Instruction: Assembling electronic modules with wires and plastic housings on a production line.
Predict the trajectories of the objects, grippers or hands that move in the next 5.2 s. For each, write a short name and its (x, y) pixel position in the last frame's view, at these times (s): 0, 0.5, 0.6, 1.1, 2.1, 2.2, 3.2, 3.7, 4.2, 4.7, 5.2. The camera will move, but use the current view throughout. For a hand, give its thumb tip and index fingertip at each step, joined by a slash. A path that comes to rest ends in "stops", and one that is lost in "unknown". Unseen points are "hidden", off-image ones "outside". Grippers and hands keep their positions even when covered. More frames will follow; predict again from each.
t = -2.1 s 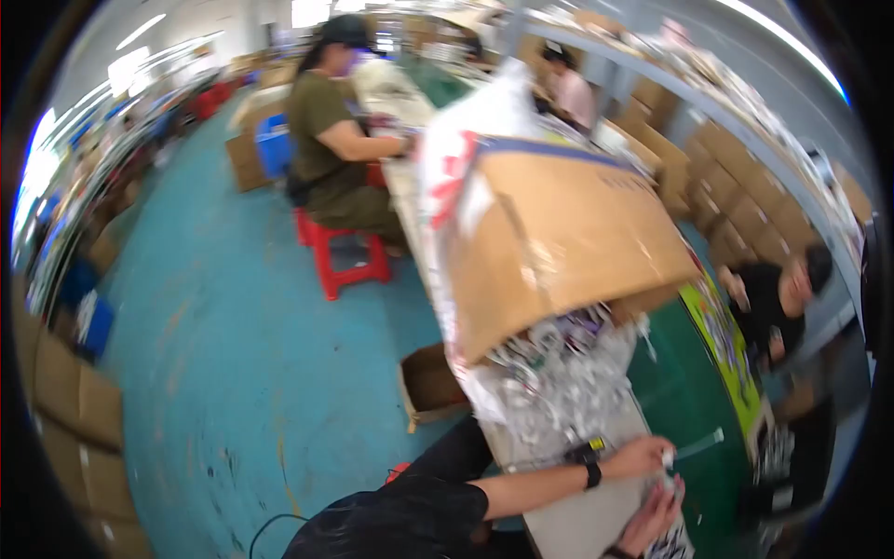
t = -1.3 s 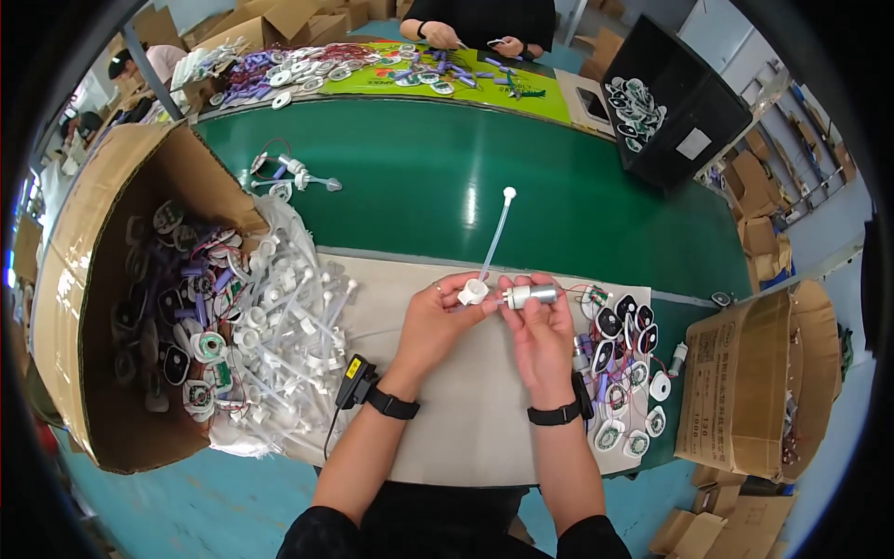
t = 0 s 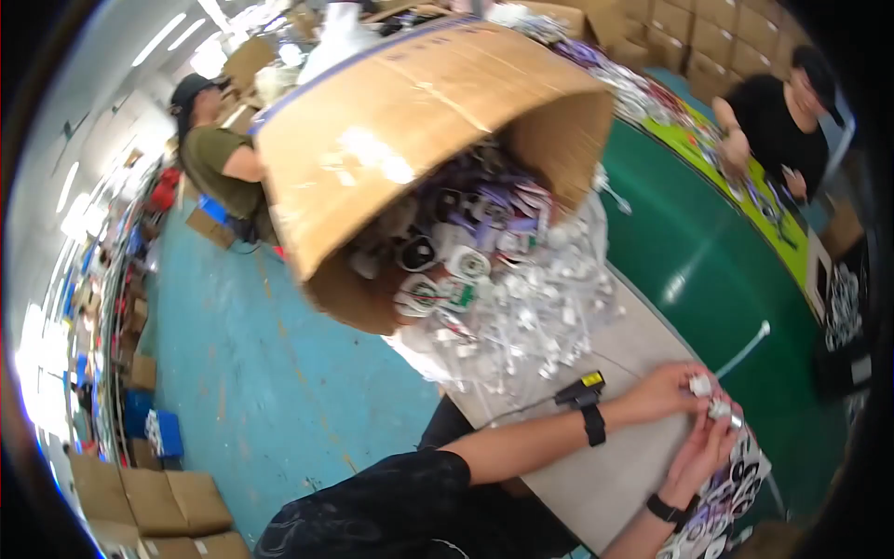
white pump head with clear tubes: (700, 386) (663, 377) (662, 379) (681, 400) (618, 453) (616, 452) (634, 450) (621, 444) (620, 457) (618, 461) (594, 494)
small motor with red wire: (726, 414) (692, 402) (691, 405) (705, 420) (640, 444) (637, 442) (654, 443) (647, 445) (639, 447) (631, 456) hidden
left hand: (695, 399)/(703, 380) (674, 396)/(681, 381) (675, 397)/(682, 380) (659, 404)/(665, 357) (664, 390)/(669, 372) (621, 352)/(625, 334) (301, 354)/(290, 358) (209, 349)/(196, 323) (574, 419)/(585, 396) (592, 384)/(597, 369) (703, 471)/(710, 454)
right hand: (717, 414)/(721, 395) (691, 410)/(699, 393) (693, 409)/(702, 395) (723, 417)/(723, 402) (676, 396)/(663, 389) (675, 393)/(665, 387) (685, 395)/(673, 394) (667, 391)/(659, 386) (679, 398)/(669, 390) (670, 396)/(660, 389) (660, 409)/(665, 391)

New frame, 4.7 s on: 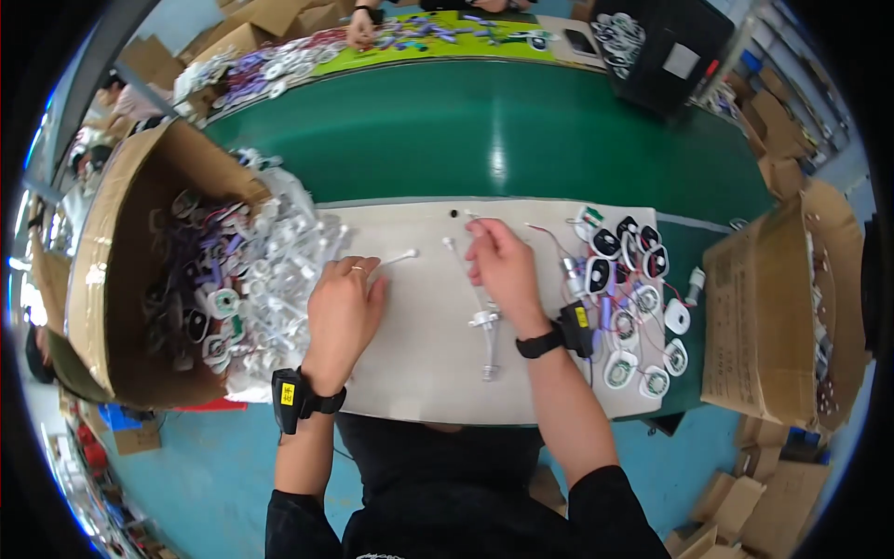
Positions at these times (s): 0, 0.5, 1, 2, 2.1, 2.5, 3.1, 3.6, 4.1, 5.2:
white pump head with clear tubes: (483, 320) (486, 365) (488, 362) (489, 324) (481, 321) (468, 322) (467, 321) (469, 321) (465, 320) (481, 347)
black-faced control panel with battery: (598, 275) (598, 275) (598, 265) (679, 213) (652, 213) (574, 183) (651, 191) (618, 130) (580, 222) hidden
tangled bunch of wired control panels: (624, 270) (624, 270) (624, 270) (624, 270) (624, 270) (624, 270) (624, 270) (624, 270) (624, 270) (647, 267)
left hand: (377, 280)/(373, 265) (568, 263)/(562, 243) (576, 274)/(581, 246) (677, 229)/(690, 199) (648, 228)/(660, 194) (571, 200)/(584, 171) (641, 211)/(674, 182) (619, 149)/(631, 118) (570, 217)/(590, 214) (658, 255)/(659, 243)
right hand: (475, 229)/(466, 230) (473, 247)/(468, 228) (457, 241)/(458, 237) (475, 244)/(474, 229) (468, 240)/(465, 230) (465, 239)/(463, 236) (459, 235)/(456, 231) (464, 238)/(462, 236) (462, 237)/(464, 228) (460, 254)/(467, 244)

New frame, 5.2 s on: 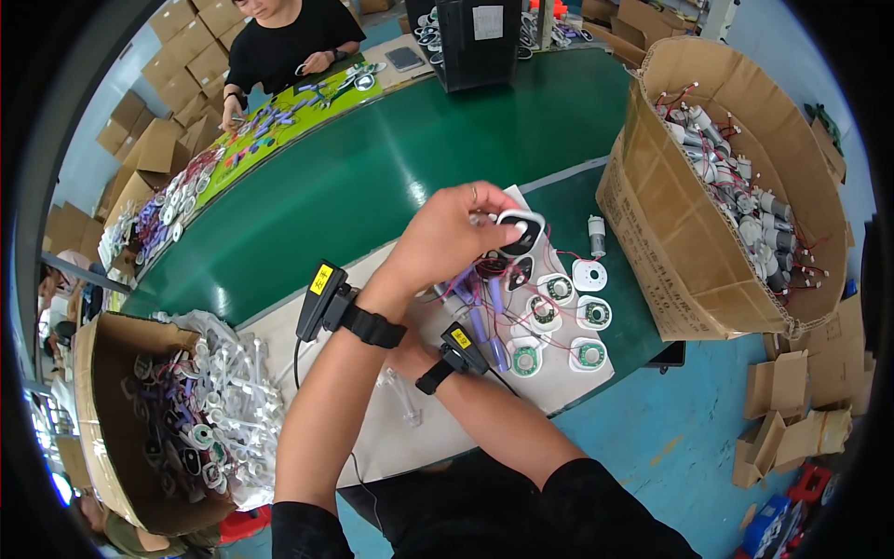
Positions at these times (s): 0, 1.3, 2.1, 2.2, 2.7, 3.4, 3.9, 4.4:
white pump head with clear tubes: (402, 397) (390, 371) (402, 343) (407, 329) (471, 265) (440, 319) (432, 327) (449, 303)
small motor with red wire: hidden hidden (418, 321) (420, 319) (432, 309) (448, 294) (438, 306) (462, 286)
tangled bunch of wired control panels: (506, 259) (400, 218) (212, 253) (209, 236) (197, 414) (205, 397) (232, 360) (264, 360)
left hand: (515, 239)/(514, 225) outside unknown
right hand: (345, 327)/(350, 314) (354, 295)/(349, 288) (410, 259)/(405, 249) (421, 242)/(423, 233) (495, 200)/(495, 192) (424, 245)/(413, 243) (412, 243)/(403, 253) (456, 225)/(451, 224)

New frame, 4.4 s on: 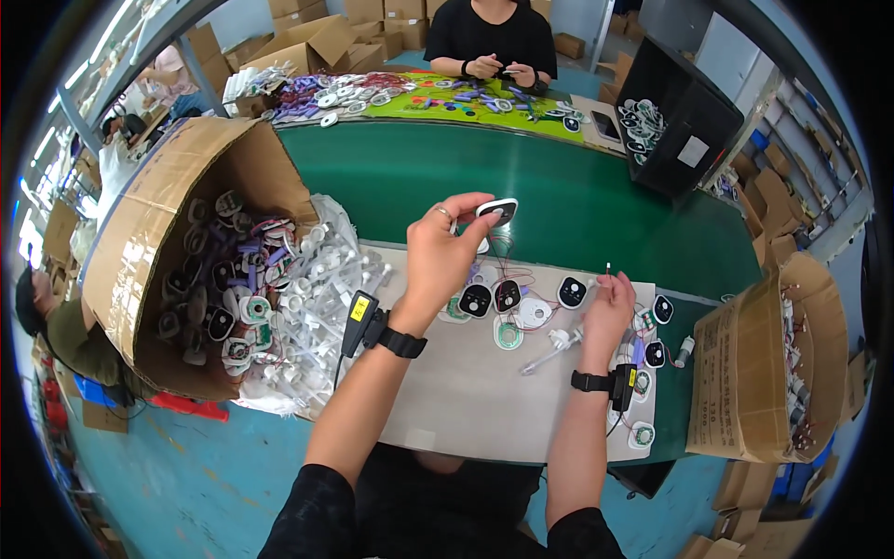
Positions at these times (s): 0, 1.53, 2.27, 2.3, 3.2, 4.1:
white pump head with clear tubes: (560, 338) (552, 375) (532, 378) (533, 377) (560, 366) (560, 332)
small motor with red wire: (578, 331) (556, 350) (535, 353) (538, 351) (580, 347) (577, 317)
tangled bunch of wired control panels: (499, 291) (513, 275) (520, 261) (520, 262) (513, 270) (507, 269)
left hand: (491, 216)/(486, 200) (511, 210)/(503, 194) (494, 225)/(487, 212) (491, 226)/(485, 214) (474, 252)/(470, 240) (481, 267)/(478, 252)
right hand: (605, 282)/(599, 279) (532, 301)/(522, 309) (510, 306)/(501, 315) (514, 304)/(505, 313) (577, 289)/(565, 294) (574, 276)/(582, 256)

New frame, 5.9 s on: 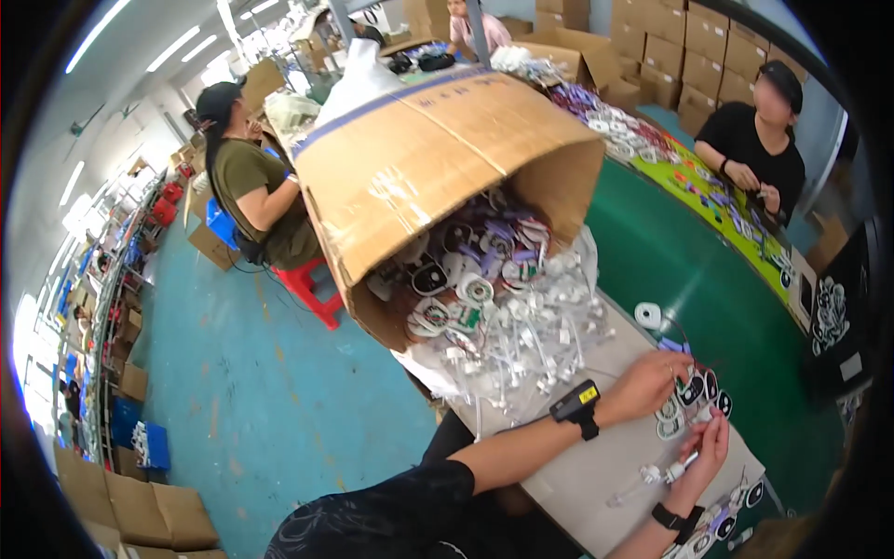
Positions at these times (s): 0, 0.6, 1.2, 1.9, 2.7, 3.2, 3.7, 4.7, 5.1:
white pump head with clear tubes: (651, 474) (652, 470) (669, 460) (657, 479) (673, 488) (668, 490) (651, 478) (648, 478) (642, 485)
small motor with red wire: (679, 467) (677, 466) (689, 454) (675, 472) (693, 482) (690, 477) (661, 470) hidden hidden
tangled bunch of wired control panels: (690, 395) (718, 386) (715, 392) (728, 391) (731, 417) (741, 405) stops
white panel with green circuit board: hidden hidden (674, 374) (672, 394) (652, 452) (643, 378) (660, 377) (670, 370) (670, 366)
left hand: (668, 382)/(682, 378) (667, 383)/(679, 374) (673, 380)/(689, 357) (671, 402)/(688, 375) (644, 459)/(663, 450) (652, 367)/(671, 336) (640, 378)/(673, 344) (664, 379)/(672, 364) (671, 365)/(673, 361)
right hand: (719, 420)/(713, 409) (715, 417)/(704, 413) (724, 394)/(714, 389) (699, 416)/(689, 414) (724, 432)/(720, 426) (723, 421)/(710, 417) (676, 410)/(665, 405) (675, 410)/(667, 407) (664, 412)/(660, 406)

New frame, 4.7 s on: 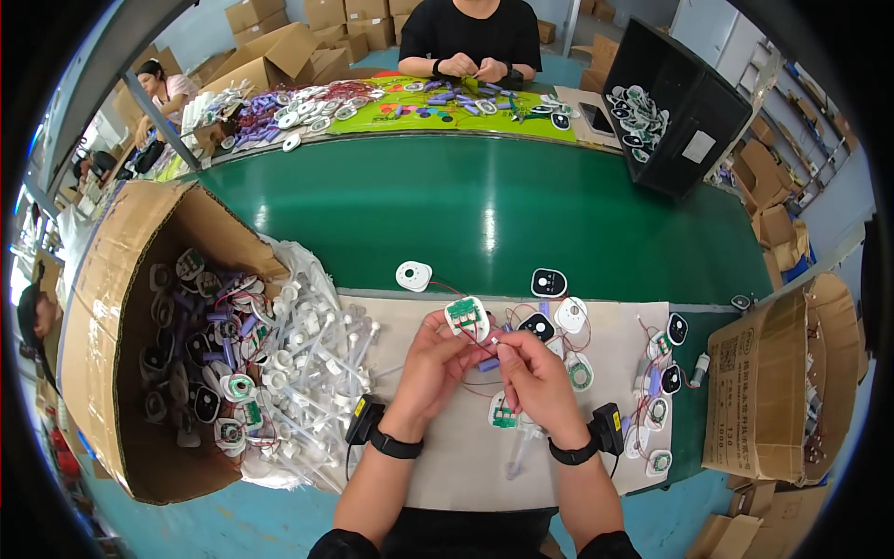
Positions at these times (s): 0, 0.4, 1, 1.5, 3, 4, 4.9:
white pump head with clear tubes: (528, 432) (528, 441) (541, 419) (537, 418) (525, 424) (525, 421) (504, 436)
white panel with green circuit board: (467, 317) (461, 317) (468, 314) (479, 320) (500, 331) (498, 329) (496, 336)
left hand: (465, 332)/(465, 309) (458, 317)/(464, 307) (469, 324)/(469, 308) (488, 338)/(496, 325) (486, 333)/(486, 307) (490, 337)/(490, 310) (485, 341)/(485, 317)
right hand: (500, 353)/(492, 353) (490, 364)/(483, 359) (525, 339)/(518, 330) (515, 347)/(515, 342) (512, 345)/(513, 335) (514, 343)/(517, 334) (508, 347)/(507, 340)

